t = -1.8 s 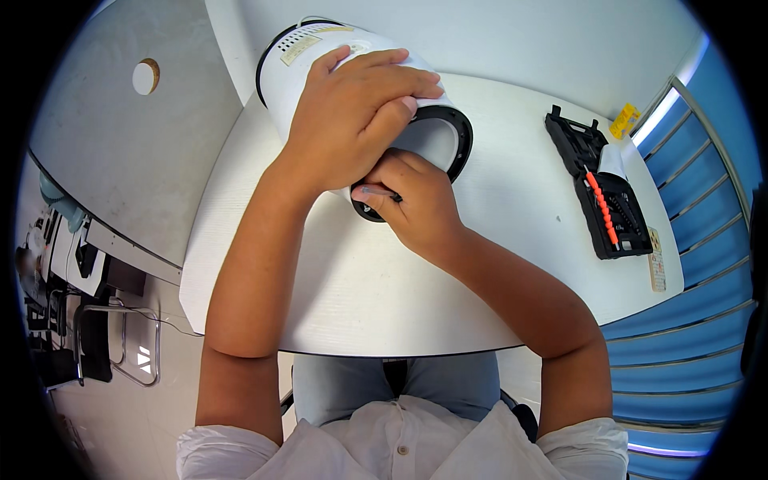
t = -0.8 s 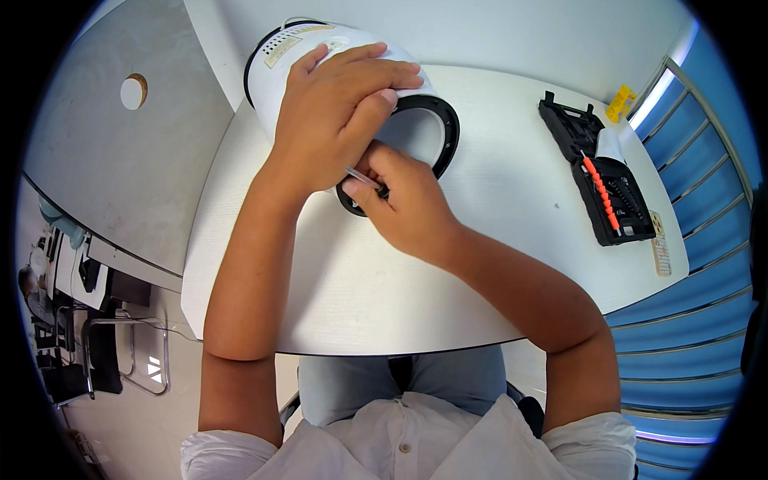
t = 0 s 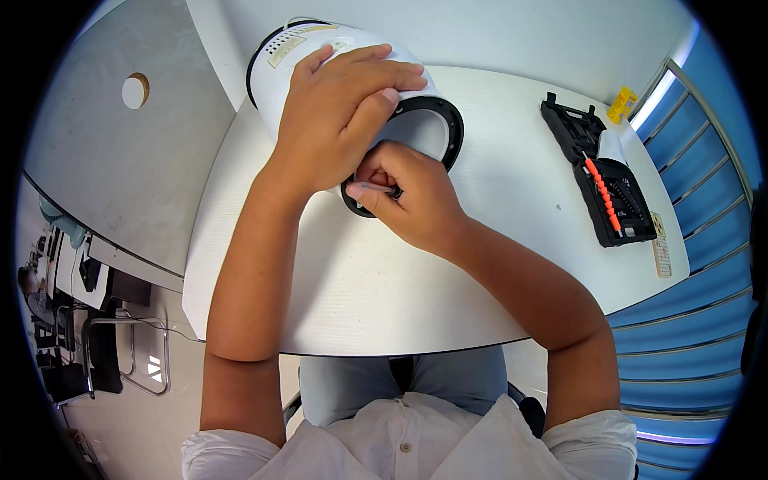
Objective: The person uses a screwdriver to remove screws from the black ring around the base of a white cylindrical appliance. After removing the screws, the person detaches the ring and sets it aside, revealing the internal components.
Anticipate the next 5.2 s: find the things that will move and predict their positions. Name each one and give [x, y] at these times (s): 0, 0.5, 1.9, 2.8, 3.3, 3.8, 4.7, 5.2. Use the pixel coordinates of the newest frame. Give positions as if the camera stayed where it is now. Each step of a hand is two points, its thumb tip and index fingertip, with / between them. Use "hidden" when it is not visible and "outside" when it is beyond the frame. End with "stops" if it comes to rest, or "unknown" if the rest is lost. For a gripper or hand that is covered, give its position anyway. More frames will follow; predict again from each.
white cylindrical appliance with black ring: [352, 110] [345, 111] [341, 112] [344, 111] [356, 114] [368, 114] [355, 113] [348, 110]
black-handled screwdriver: [394, 192] [460, 216] [421, 230] [411, 225] stops
left hand: [377, 96]/[415, 81] [379, 98]/[413, 89] [393, 92]/[409, 72] [392, 92]/[409, 72] [382, 90]/[405, 70] [383, 86]/[406, 69] [381, 91]/[408, 71] [391, 94]/[409, 73]
right hand: [351, 195]/[368, 180] [446, 217]/[442, 200] [423, 246]/[433, 234] [410, 230]/[424, 213] [423, 240]/[425, 226] [417, 256]/[424, 230] [419, 236]/[429, 238] [413, 252]/[423, 228]

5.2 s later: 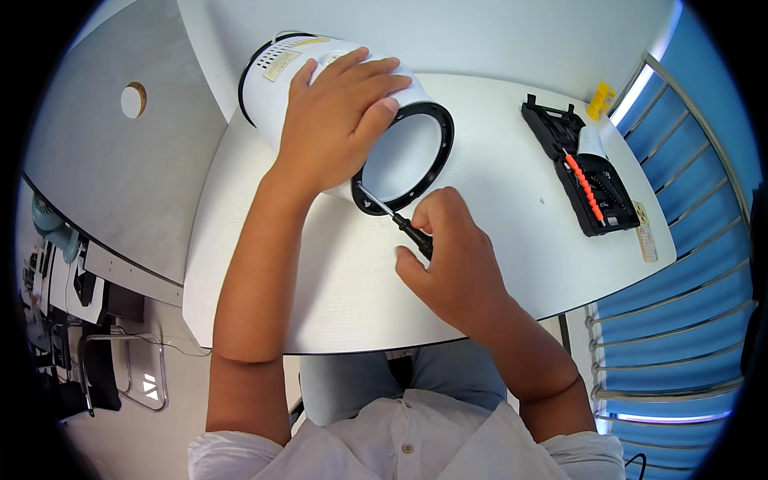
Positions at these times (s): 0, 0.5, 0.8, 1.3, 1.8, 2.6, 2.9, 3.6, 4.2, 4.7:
black-handled screwdriver: [403, 223] [410, 208] [416, 220] [410, 210] [415, 217] [403, 229] [397, 222] [417, 249] [412, 247] [413, 242]
right hand: [409, 247]/[419, 224] [421, 210]/[427, 207] [425, 236]/[433, 207] [423, 235]/[432, 217] [435, 248]/[422, 221] [400, 263]/[429, 250] [420, 244]/[412, 252] [424, 279]/[432, 259] [417, 276]/[427, 255] [419, 270]/[431, 253]

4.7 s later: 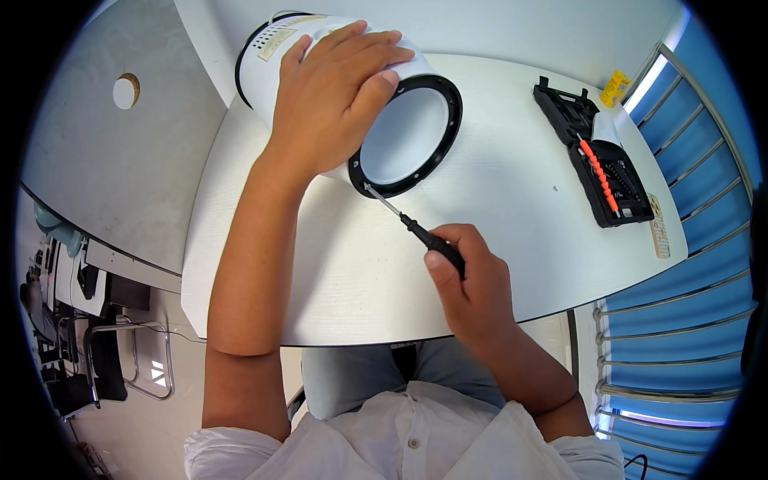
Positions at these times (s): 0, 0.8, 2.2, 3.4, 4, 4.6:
right hand: [422, 260]/[435, 241] [413, 267]/[432, 240] [433, 256]/[439, 229] [437, 238]/[441, 219] [421, 255]/[449, 239] [417, 261]/[446, 247]

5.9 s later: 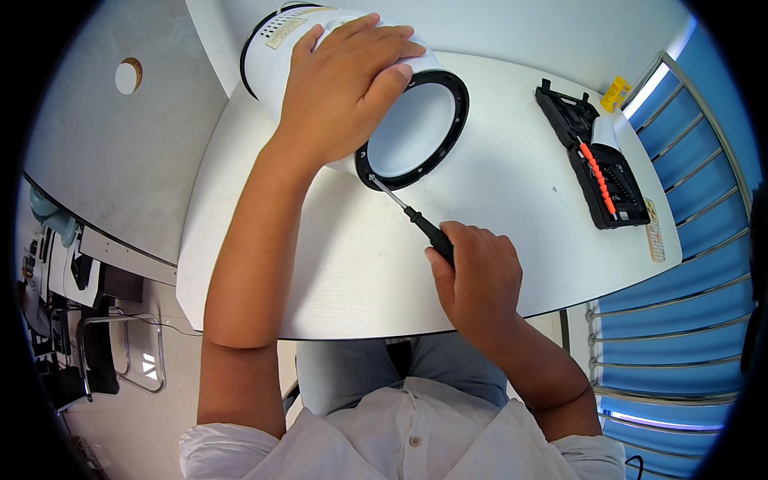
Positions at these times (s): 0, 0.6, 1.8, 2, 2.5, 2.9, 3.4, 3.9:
black-handled screwdriver: [419, 220] [416, 229] [429, 216] [429, 214] [436, 215] [438, 206] [430, 207] [437, 208]
right hand: [426, 250]/[444, 231] [417, 258]/[434, 240] [435, 235]/[448, 234] [432, 230]/[446, 223] [442, 231]/[448, 218] [445, 225]/[452, 209] [450, 229]/[445, 212] [440, 228]/[450, 221]

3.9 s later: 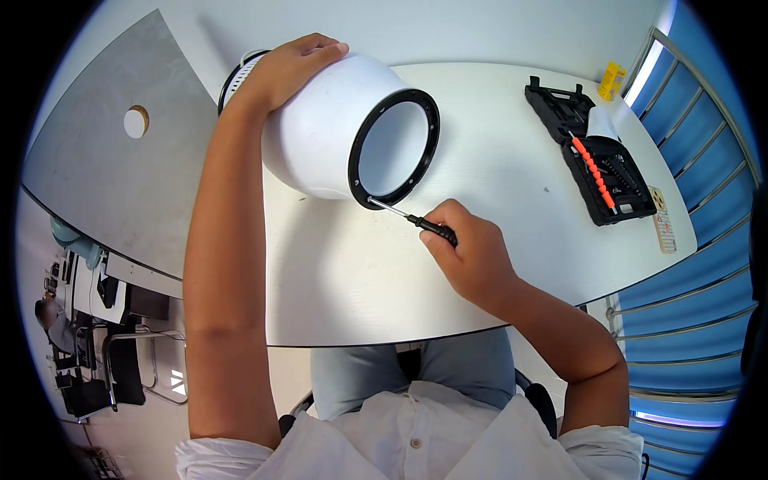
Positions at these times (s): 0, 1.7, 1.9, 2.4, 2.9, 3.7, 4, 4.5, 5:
black-handled screwdriver: [418, 221] [431, 223] [424, 227] [424, 220] [430, 223] [428, 221] [434, 219] [436, 218] [429, 218]
left hand: [345, 53]/[333, 47] [329, 55]/[334, 51] stops
right hand: [421, 239]/[432, 232] [439, 231]/[451, 229] [437, 231]/[445, 242] [442, 230]/[456, 229] [442, 232]/[451, 233] [451, 229]/[462, 236] [450, 226]/[458, 225] [462, 230]/[462, 224] [464, 233]/[458, 224]

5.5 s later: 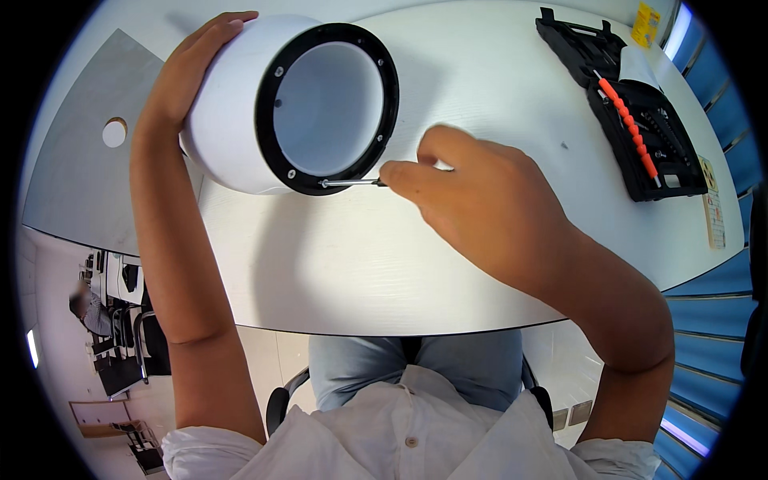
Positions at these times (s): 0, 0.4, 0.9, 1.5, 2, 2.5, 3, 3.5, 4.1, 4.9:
black-handled screwdriver: [378, 182] [391, 177] [383, 192] [392, 181] [396, 176] [374, 193] [371, 195] [379, 191] [383, 194] [379, 208]
right hand: [436, 198]/[403, 178] [413, 183]/[408, 163] [420, 202]/[418, 191] [420, 196]/[420, 178] [430, 183]/[424, 163] [413, 210]/[409, 207] [408, 217]/[408, 206] [427, 202]/[407, 176] [418, 226]/[421, 190] [428, 234]/[430, 216]

